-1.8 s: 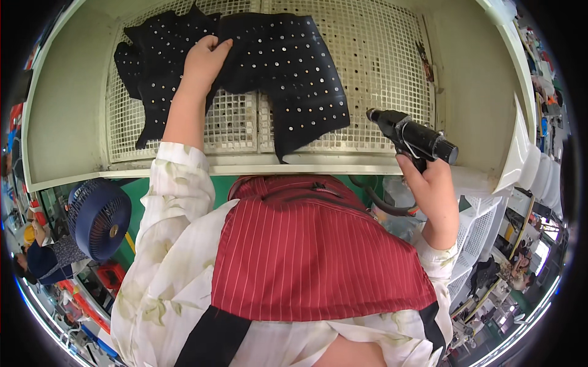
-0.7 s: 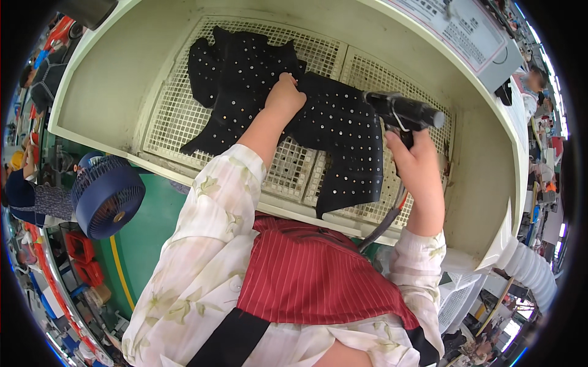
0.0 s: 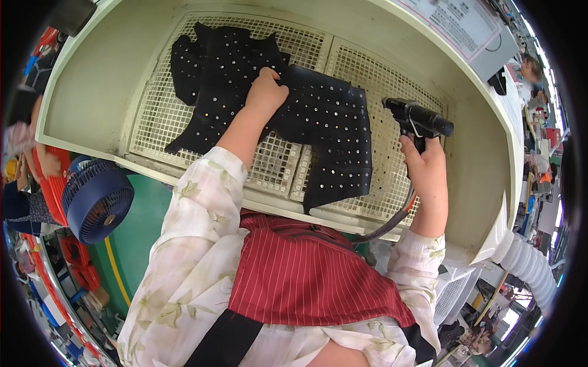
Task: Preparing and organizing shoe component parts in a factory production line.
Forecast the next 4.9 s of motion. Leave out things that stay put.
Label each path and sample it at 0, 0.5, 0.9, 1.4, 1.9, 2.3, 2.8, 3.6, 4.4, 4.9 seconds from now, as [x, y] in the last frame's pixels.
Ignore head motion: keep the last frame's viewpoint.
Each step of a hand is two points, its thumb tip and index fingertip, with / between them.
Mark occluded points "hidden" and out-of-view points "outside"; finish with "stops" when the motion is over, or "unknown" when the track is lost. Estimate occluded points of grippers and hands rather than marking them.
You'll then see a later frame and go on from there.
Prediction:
black spray gun: [416, 117] [420, 168] [419, 135] [421, 153] [387, 200] [383, 195] [429, 196] [410, 203] [368, 210] [389, 208]
black studded boot upper: [331, 124] [334, 135] [331, 132] [333, 139] [338, 156] [342, 167] [342, 167] [345, 154] [341, 146] [341, 146]
left hand: [282, 87]/[272, 77] [290, 169]/[286, 157] [310, 199]/[298, 188] [308, 199]/[296, 183] [295, 194]/[293, 177] [284, 176]/[281, 164] [303, 170]/[296, 161] [329, 151]/[325, 125] [262, 138]/[255, 134] [279, 148]/[273, 138]
right hand: [405, 139]/[411, 125] [406, 193]/[411, 177] [406, 161]/[411, 150] [408, 184]/[412, 164] [387, 228]/[387, 212] [383, 223]/[382, 206] [422, 220]/[424, 205] [398, 229]/[402, 210] [367, 233]/[366, 214] [384, 230]/[386, 215]

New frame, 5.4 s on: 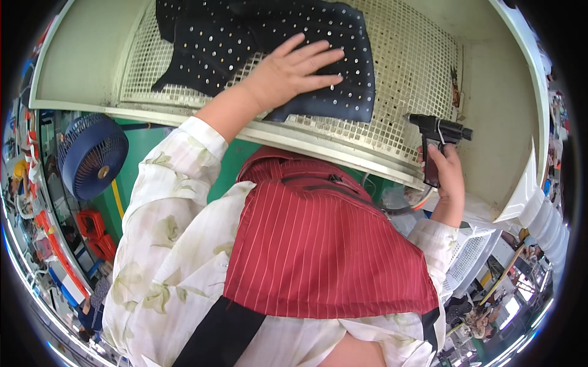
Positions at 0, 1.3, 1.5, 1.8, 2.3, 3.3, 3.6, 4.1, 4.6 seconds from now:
black studded boot upper: [331, 60] [475, 222] [465, 287] [465, 310] [480, 290] [479, 273] [479, 273] hidden hidden
black studded boot upper: [207, 48] [207, 48] [207, 48] [207, 48] [207, 48] [207, 48] [207, 48] [207, 48] [220, 11]
left hand: [305, 75]/[339, 79] [415, 233]/[450, 231] [404, 236]/[422, 242] [431, 242]/[440, 245] [468, 237]/[474, 234] [467, 231]/[471, 225] [456, 233]/[459, 225] [363, 111]/[357, 95] [237, 56]/[232, 37]
right hand: [430, 146]/[428, 143] [436, 221]/[455, 211] [448, 299]/[461, 300] [461, 320]/[467, 319] [484, 300]/[485, 299] [490, 269]/[491, 264] [488, 273]/[485, 269] [446, 265]/[446, 255] [412, 194]/[410, 179]

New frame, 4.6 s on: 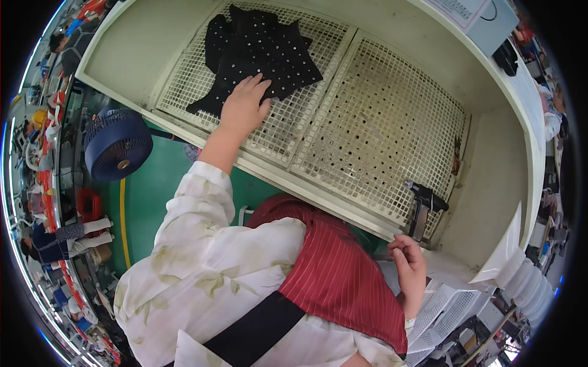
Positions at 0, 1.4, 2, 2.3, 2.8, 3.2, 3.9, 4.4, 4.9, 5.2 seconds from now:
black spray gun: [426, 198] [426, 198] [426, 198] [423, 200] [426, 200] [445, 181] [401, 51] [446, 91] [446, 112] [441, 154]
black studded boot upper: [262, 60] [348, 124] [371, 112] [372, 88] [367, 101] [366, 100] [362, 91] [364, 89] [367, 90] [368, 99]
left hand: [267, 100]/[266, 82] [360, 87]/[368, 75] [405, 78]/[414, 67] [371, 161]/[384, 150] [334, 54]/[344, 39] [335, 64]/[329, 58] [340, 69]/[329, 64] [337, 59]/[331, 40] [332, 163]/[334, 138] [327, 163]/[328, 140]
right hand: [395, 251]/[396, 237] [370, 177]/[379, 167] [392, 184]/[400, 175] [423, 223]/[434, 220] [416, 209]/[414, 213] [427, 199]/[431, 190] [390, 69]/[400, 59] [434, 109]/[442, 101] [435, 130]/[445, 121] [428, 172]/[438, 162]

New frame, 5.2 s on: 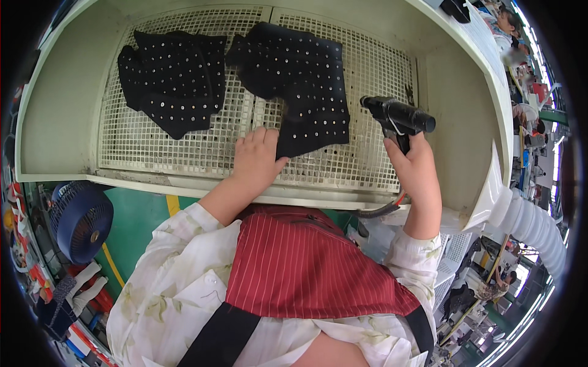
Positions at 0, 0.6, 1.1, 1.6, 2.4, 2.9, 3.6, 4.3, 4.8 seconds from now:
black spray gun: [398, 117] [398, 161] [359, 160] [410, 154] [401, 161] stops
black studded boot upper: [303, 84] [305, 97] [302, 101] [302, 101] [307, 81] [326, 107] [442, 312] [478, 265] [467, 236]
left hand: [282, 160]/[275, 137] [271, 165]/[264, 146] [225, 156]/[221, 143] [274, 131]/[278, 109] [304, 93]/[302, 85] [319, 132]/[320, 118] [321, 133]/[329, 116] [313, 158]/[303, 133] [309, 189]/[303, 168]
right hand: [390, 140]/[396, 126] [390, 188]/[396, 180] [358, 192]/[362, 176] [403, 177]/[405, 166] [401, 182]/[413, 173] [353, 146]/[357, 120] [439, 334]/[455, 320] [490, 277]/[492, 274] [464, 249]/[464, 245]

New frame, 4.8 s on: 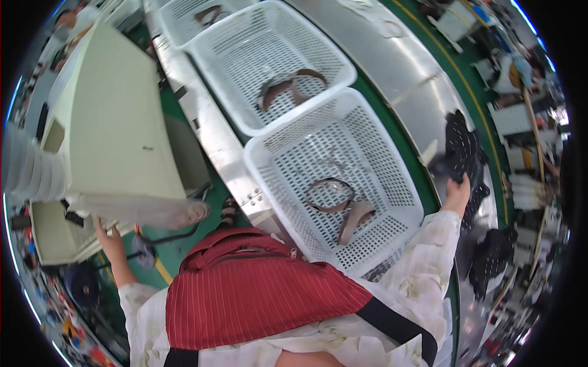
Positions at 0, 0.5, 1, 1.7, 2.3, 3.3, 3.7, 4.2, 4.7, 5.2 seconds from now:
black spray gun: [73, 218] [73, 218] [73, 218] [73, 218] [73, 218] [73, 218] [73, 218] [73, 218] [91, 183] [99, 182]
black studded boot upper: [78, 201] [78, 201] [78, 201] [70, 207] [95, 184] [105, 182] [102, 179] [95, 179] [104, 181] [104, 181]
left hand: [112, 226]/[98, 217] [131, 211]/[118, 204] [103, 222]/[93, 216] [59, 214]/[61, 214] [112, 204]/[112, 201] [103, 147]/[102, 146] [89, 139]/[89, 132] [81, 171]/[78, 162] [105, 169]/[103, 156] [103, 169]/[100, 153]
right hand: [465, 173]/[462, 169] [467, 177]/[463, 169] [188, 268]/[189, 257] [118, 239]/[119, 230] [130, 229]/[130, 219] [116, 197]/[116, 178] [120, 196]/[117, 181] [119, 197]/[118, 180] [136, 186]/[135, 168] [148, 179]/[156, 176]

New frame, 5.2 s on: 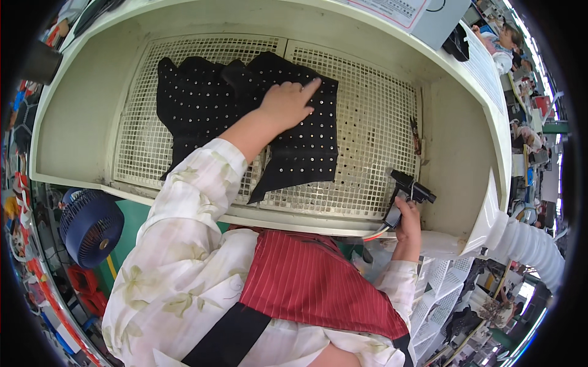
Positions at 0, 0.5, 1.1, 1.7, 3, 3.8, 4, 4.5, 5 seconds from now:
black spray gun: [410, 188] [392, 122] [383, 157] [377, 201] [388, 91] [350, 185] [333, 186] [395, 179] [398, 181]
black studded boot upper: [299, 128] [296, 116] [298, 124] [297, 128] [298, 120] [294, 127] [294, 127] [294, 127] [295, 120]
left hand: [308, 112]/[315, 88] [253, 101]/[256, 83] [254, 105]/[254, 86] [254, 106]/[252, 88] [256, 108]/[254, 90] [217, 177]/[218, 169] [214, 173]/[214, 165] [229, 172]/[227, 159] [283, 142]/[284, 133]
right hand: [397, 198]/[396, 196] [376, 144]/[382, 132] [371, 180]/[377, 173] [368, 225]/[375, 209] [375, 112]/[381, 104] [346, 216]/[344, 199] [333, 217]/[333, 202] [389, 208]/[389, 194] [396, 197]/[397, 194]

